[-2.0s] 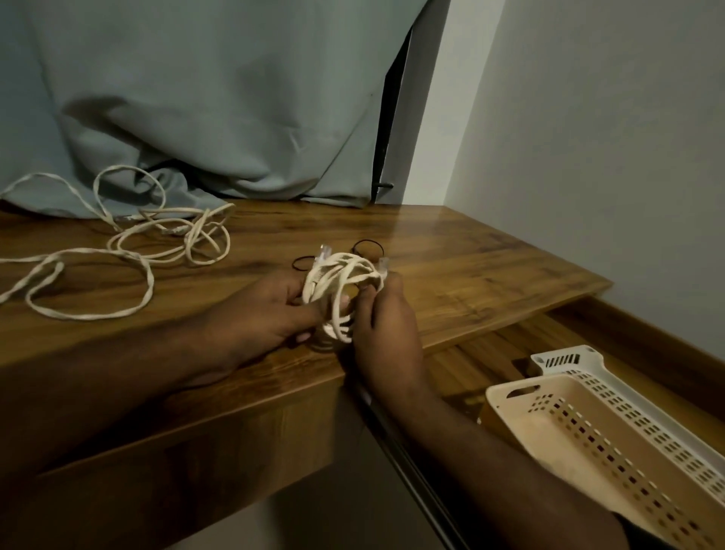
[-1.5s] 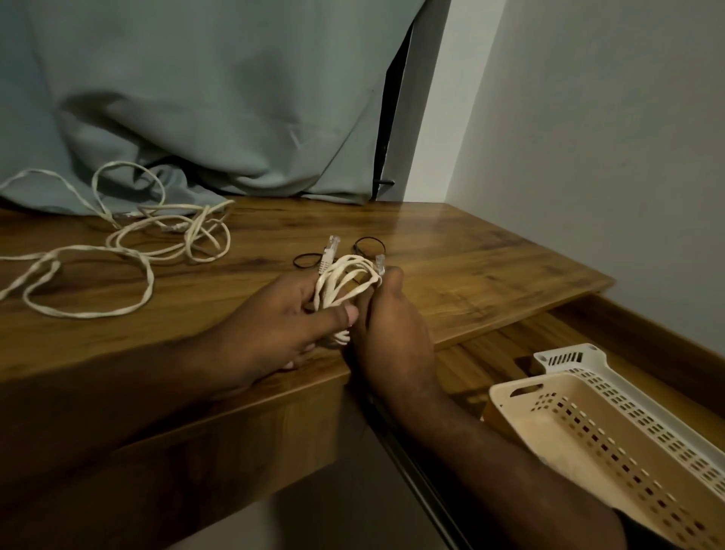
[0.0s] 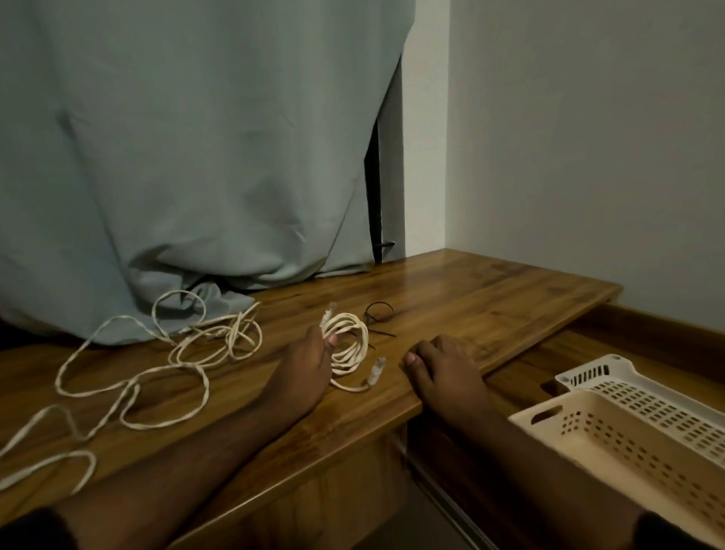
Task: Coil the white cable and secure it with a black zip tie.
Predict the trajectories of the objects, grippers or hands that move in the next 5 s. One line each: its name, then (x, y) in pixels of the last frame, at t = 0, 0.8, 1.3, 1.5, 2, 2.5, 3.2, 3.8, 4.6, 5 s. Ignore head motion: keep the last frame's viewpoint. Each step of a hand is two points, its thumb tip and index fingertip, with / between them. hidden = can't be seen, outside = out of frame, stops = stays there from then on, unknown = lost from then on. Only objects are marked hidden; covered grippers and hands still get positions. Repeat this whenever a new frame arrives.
coiled white network cable: (346, 342) (302, 316) (301, 313) (301, 313) (313, 314) (344, 324) (366, 337) (373, 338) (355, 327) (323, 311)
black zip tie: (320, 345) (320, 345) (322, 327) (329, 315) (328, 295) (289, 363) (357, 405) (349, 395) (285, 414) (250, 416)
left hand: (335, 334)/(329, 344) (288, 310)/(295, 319) (290, 306)/(296, 315) (291, 306)/(296, 315) (301, 307)/(303, 321) (331, 315)/(337, 330) (355, 333)/(361, 351) (364, 335)/(376, 348) (334, 318)/(352, 330) (305, 306)/(319, 314)
right hand: (407, 353)/(407, 358) (370, 340)/(369, 317) (356, 328)/(360, 322) (361, 319)/(367, 313) (369, 299)/(372, 301) (377, 375)/(376, 366) (374, 377)/(368, 348) (381, 371)/(372, 362) (344, 402)/(351, 408) (360, 367)/(360, 395)

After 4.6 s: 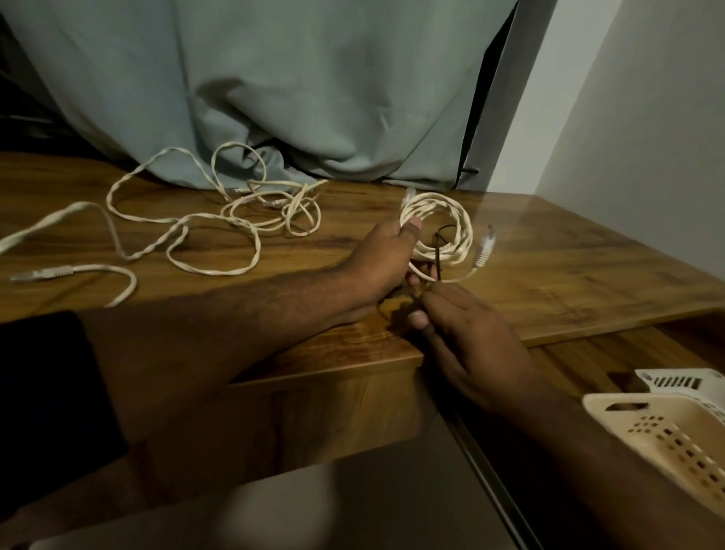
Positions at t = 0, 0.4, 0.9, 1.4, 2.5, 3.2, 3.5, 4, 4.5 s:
coiled white network cable: (437, 234) (403, 204) (475, 248) (464, 255) (466, 261) (454, 236) (436, 235) (441, 231) (460, 206)
black zip tie: (437, 272) (427, 252) (471, 280) (453, 283) (444, 275) (428, 259) (422, 252) (433, 244) (436, 242)
left hand: (416, 215)/(432, 236) (383, 193)/(397, 207) (451, 225)/(464, 232) (444, 238)/(460, 250) (448, 241)/(441, 252) (439, 237)/(429, 244) (416, 222)/(407, 227) (422, 221)/(428, 243) (435, 204)/(431, 227)
right hand: (411, 310)/(412, 320) (441, 278)/(428, 310) (480, 271)/(482, 282) (462, 284)/(452, 250) (493, 252)/(497, 258) (417, 325)/(397, 295) (410, 339)/(402, 323) (431, 300)/(430, 291) (457, 266)/(457, 269)

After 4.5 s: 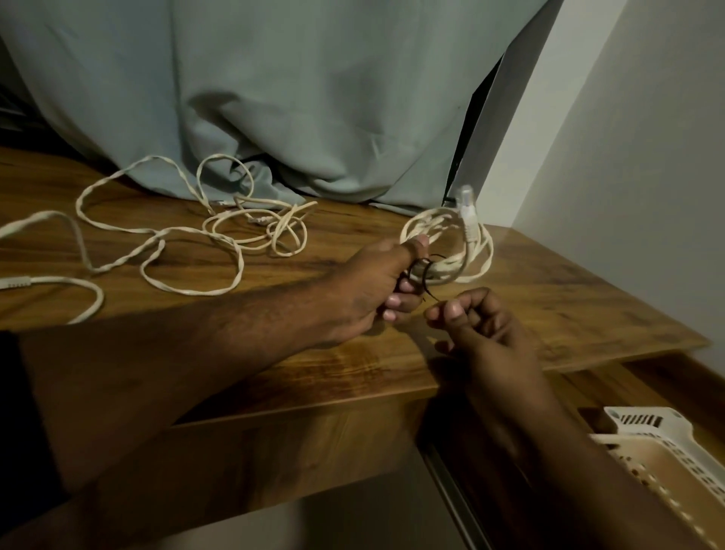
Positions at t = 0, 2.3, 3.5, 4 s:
coiled white network cable: (451, 244) (426, 273) (436, 273) (438, 267)
black zip tie: (426, 278) (428, 298) (406, 301) (432, 289)
left hand: (426, 239)/(422, 263) (418, 269)/(411, 290) (417, 255)/(404, 256) (425, 259)/(420, 284)
right hand: (445, 303)/(445, 306) (530, 283)/(516, 280) (382, 379)/(368, 371) (457, 340)/(450, 324)

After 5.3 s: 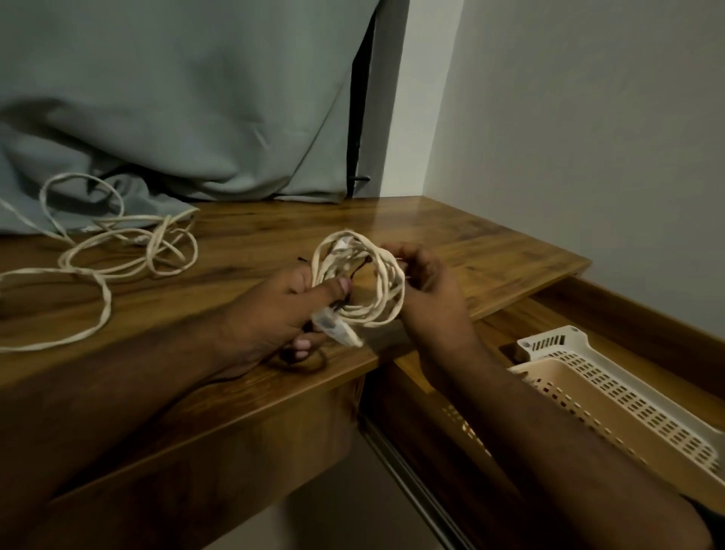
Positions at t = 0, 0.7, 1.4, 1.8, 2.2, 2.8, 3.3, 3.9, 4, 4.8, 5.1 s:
coiled white network cable: (358, 280) (347, 278) (349, 274) (343, 272) (350, 275) (338, 269) (316, 294) (315, 346) (318, 342) (330, 338) (365, 344)
black zip tie: (351, 278) (335, 313) (336, 307) (322, 301) (334, 303) (319, 303) (318, 321) (316, 346) (319, 342) (345, 328) (353, 324)
left hand: (355, 281)/(350, 315) (344, 277)/(339, 282) (346, 272)/(360, 276) (333, 262)/(339, 294) (345, 273)/(351, 300) (326, 264)/(330, 297) (309, 321)/(313, 321) (310, 332)/(304, 335) (314, 327)/(308, 335) (320, 327)/(320, 321) (330, 299)/(325, 288)
right hand: (379, 264)/(380, 248) (351, 276)/(334, 289) (353, 269)/(340, 274) (339, 283)/(328, 274) (326, 347)/(308, 345) (310, 323)/(315, 310) (309, 314)/(309, 317) (312, 297)/(322, 313) (314, 291)/(326, 306) (330, 300)/(335, 309) (349, 293)/(353, 301)

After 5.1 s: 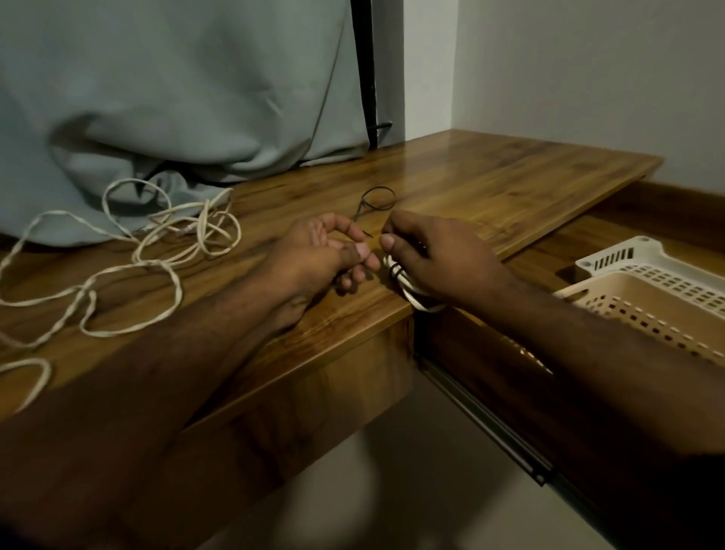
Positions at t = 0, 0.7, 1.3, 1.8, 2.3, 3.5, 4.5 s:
left hand: (367, 249)/(360, 238) (375, 267)/(377, 257) (372, 257)/(374, 253) (375, 263)/(352, 226) (374, 252)/(356, 214) (376, 252)/(368, 233) (374, 257)/(345, 215)
right hand: (384, 239)/(390, 247) (380, 245)/(379, 251) (379, 244)/(378, 249) (376, 249)/(373, 233) (374, 259)/(369, 239) (384, 251)/(379, 249) (385, 247)/(382, 244)

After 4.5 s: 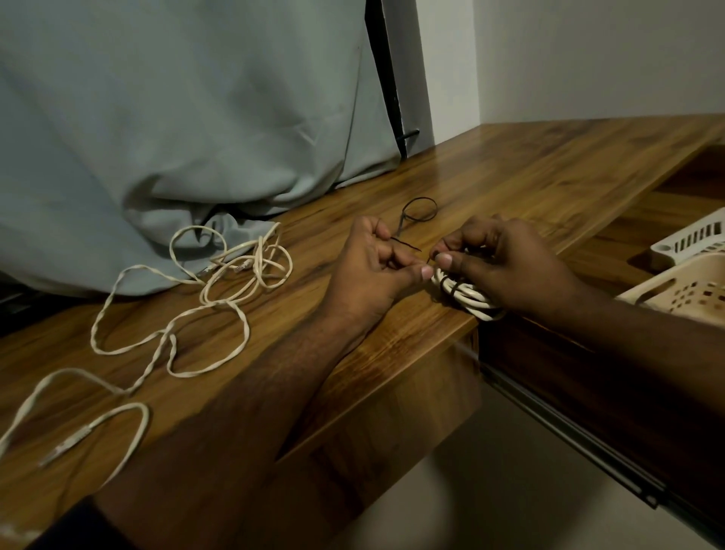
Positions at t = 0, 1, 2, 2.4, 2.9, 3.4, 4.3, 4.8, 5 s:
coiled white network cable: (464, 291) (465, 293) (466, 298) (462, 295) (459, 293) (455, 293) (445, 239) (419, 240) (417, 238)
black zip tie: (447, 281) (449, 285) (453, 292) (451, 291) (451, 284) (448, 283) (439, 233) (422, 232) (419, 231)
left hand: (428, 273)/(394, 235) (434, 268)/(419, 239) (431, 275)/(425, 264) (434, 272)/(428, 262) (436, 262)/(436, 259) (441, 260)/(443, 252) (443, 243)/(445, 223) (434, 231)/(431, 215) (431, 232)/(429, 221)
right hand: (439, 261)/(435, 259) (441, 260)/(433, 249) (435, 260)/(437, 262) (439, 257)/(437, 262) (446, 247)/(443, 250) (458, 254)/(451, 243) (451, 222)/(446, 222) (441, 220)/(442, 229) (438, 224)/(439, 231)

